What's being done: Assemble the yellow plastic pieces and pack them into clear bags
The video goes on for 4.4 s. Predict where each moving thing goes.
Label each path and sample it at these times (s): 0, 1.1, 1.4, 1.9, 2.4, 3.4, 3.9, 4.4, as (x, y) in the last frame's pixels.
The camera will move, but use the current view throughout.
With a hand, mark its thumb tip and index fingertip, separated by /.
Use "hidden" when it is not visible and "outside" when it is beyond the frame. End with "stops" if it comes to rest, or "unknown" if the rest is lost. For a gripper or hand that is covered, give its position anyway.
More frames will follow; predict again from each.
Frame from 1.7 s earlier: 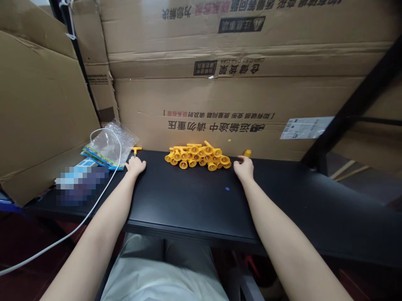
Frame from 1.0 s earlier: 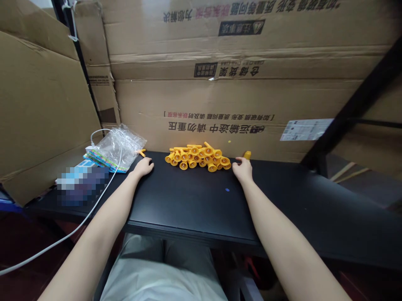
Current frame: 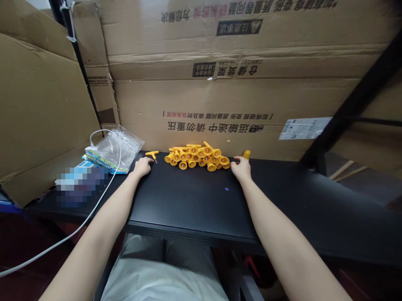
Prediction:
yellow T-shaped plastic piece: (152, 155) (151, 153) (144, 156) (152, 161) (154, 164) (163, 162) stops
yellow plastic horn cone: (246, 155) (246, 155) (246, 155) (242, 161) (242, 155) (179, 162) (186, 159) (186, 158)
left hand: (148, 164)/(154, 161) (152, 160)/(155, 158) (150, 162)/(152, 159) (151, 163)/(152, 161) (154, 165)/(151, 164) (164, 163)/(162, 162) stops
right hand: (233, 162)/(232, 159) (241, 162)/(241, 159) (237, 159)/(238, 157) (235, 165)/(234, 162) (237, 157)/(239, 155) (185, 165)/(180, 158) (192, 163)/(187, 157) (192, 163)/(187, 156)

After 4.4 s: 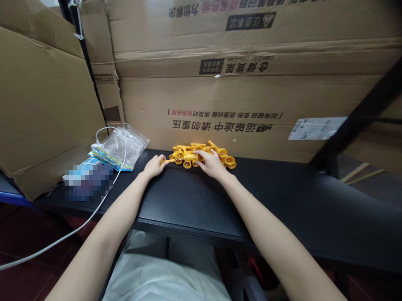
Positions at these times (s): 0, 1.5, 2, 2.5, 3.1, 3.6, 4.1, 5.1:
left hand: (167, 163)/(166, 162) (170, 163)/(169, 159) (171, 162)/(171, 158) (172, 162)/(172, 158) (172, 161)/(172, 157) (176, 162)/(172, 159) stops
right hand: (197, 162)/(192, 155) (188, 163)/(190, 156) (192, 153)/(191, 162) (193, 151)/(193, 165) (194, 148)/(195, 165) (192, 161)/(189, 151) (193, 157)/(190, 152) (192, 151)/(195, 161)

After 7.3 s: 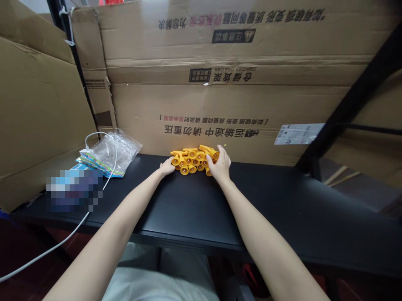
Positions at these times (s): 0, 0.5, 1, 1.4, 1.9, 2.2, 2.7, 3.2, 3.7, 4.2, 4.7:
yellow T-shaped plastic piece: (203, 148) (214, 149) (220, 149) (220, 149) (220, 149) (220, 149) hidden hidden hidden hidden hidden
yellow plastic horn cone: (213, 155) (223, 153) (234, 155) (234, 155) (234, 155) (234, 155) hidden hidden hidden hidden hidden
pile of yellow plastic horns: (199, 161) (210, 162) (219, 163) stops
clear bag with blue header: hidden hidden hidden (116, 151) (113, 153) (127, 145) (157, 160) (155, 166) (148, 167) (147, 165) (155, 166)
assembled yellow plastic horn: hidden hidden hidden hidden hidden hidden (197, 156) (184, 152) (174, 175) (173, 175) (170, 175)
right hand: (208, 156)/(217, 145) (216, 153)/(223, 144) (193, 163)/(189, 155) (190, 168)/(186, 162) (195, 166)/(192, 158) (195, 166)/(193, 159) (194, 165)/(193, 159) (187, 159)/(187, 151) (181, 176)/(179, 171) (182, 179)/(182, 174) (172, 180)/(172, 176)

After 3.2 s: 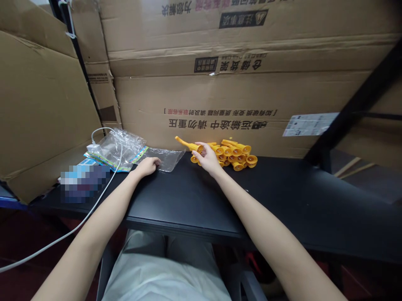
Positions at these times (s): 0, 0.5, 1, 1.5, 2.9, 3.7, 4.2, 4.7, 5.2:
clear bag with blue header: (160, 160) (154, 161) (152, 159) (161, 160) (173, 166) (172, 167) (168, 163) (165, 165) (163, 164)
assembled yellow plastic horn: (190, 145) (179, 168) (179, 168) (176, 168) (170, 168) (167, 169) (156, 169) (156, 167) (155, 166)
assembled yellow plastic horn: hidden hidden hidden hidden hidden hidden (202, 153) (199, 152) (196, 145)
left hand: (152, 165)/(161, 164) (148, 162)/(149, 159) (162, 168)/(162, 169) (169, 165)/(168, 168) (149, 162)/(153, 158) (157, 162)/(156, 156) (147, 162)/(149, 164) (153, 159)/(152, 155) (150, 159)/(150, 156)
right hand: (192, 152)/(192, 145) (186, 169)/(184, 164) (188, 172)/(187, 168) (177, 173)/(177, 169) (177, 174)/(178, 172) (184, 169)/(178, 166) (197, 162)/(192, 158) (194, 162)/(195, 157) (202, 151)/(201, 145)

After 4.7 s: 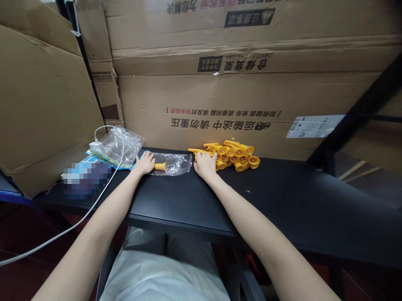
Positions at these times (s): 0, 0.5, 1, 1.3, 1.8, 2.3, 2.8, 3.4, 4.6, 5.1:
assembled yellow plastic horn: (157, 166) (156, 165) (155, 166) (158, 168) (159, 170) (159, 171) (166, 174) (156, 168) stops
assembled yellow plastic horn: (201, 152) (198, 144) (181, 161) (181, 162) (172, 164) (170, 165) (174, 164) (160, 157) stops
left hand: (154, 158)/(154, 154) (152, 158)/(152, 154) (152, 158)/(153, 155) (155, 159)/(157, 157) (157, 160)/(159, 158) (159, 160)/(159, 158) (170, 165)/(169, 158) (156, 159)/(156, 155) stops
right hand: (196, 162)/(196, 157) (203, 151)/(203, 145) (190, 164)/(186, 158) (188, 165)/(187, 158) (180, 170)/(179, 163) (179, 171)/(182, 167) (179, 167)/(183, 169) (199, 156)/(198, 153) (203, 163)/(205, 156) (209, 158)/(210, 153)

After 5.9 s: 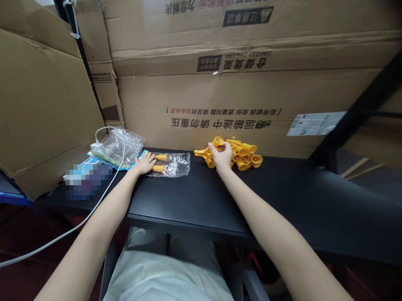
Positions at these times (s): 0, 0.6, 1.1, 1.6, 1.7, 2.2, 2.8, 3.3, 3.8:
clear bag with blue header: (165, 164) (166, 166) (167, 167) (168, 168) (168, 169) (168, 169) (170, 169) (171, 167) (173, 168)
assembled yellow plastic horn: (156, 169) (160, 170) (161, 171) (163, 172) (163, 172) (164, 172) (164, 173) (166, 172) (170, 176)
assembled yellow plastic horn: (160, 157) (163, 158) (165, 159) (168, 161) (168, 162) (168, 163) (167, 165) (165, 163) (165, 161)
assembled yellow plastic horn: (216, 145) (186, 165) (187, 166) (185, 163) (184, 163) (184, 163) (171, 160) (170, 159) (176, 163)
left hand: (155, 159)/(155, 155) (160, 161)/(159, 156) (161, 159)/(162, 158) (163, 160)/(165, 160) (164, 161)/(166, 160) (165, 161)/(166, 162) (160, 156)/(160, 152) (156, 158)/(159, 153) (164, 165)/(166, 157)
right hand: (209, 143)/(215, 143) (190, 168)/(183, 162) (192, 167)/(194, 170) (191, 165)/(192, 167) (191, 165)/(191, 167) (191, 167)/(192, 168) (185, 168)/(183, 164) (179, 168)/(176, 170) (177, 169)/(178, 164)

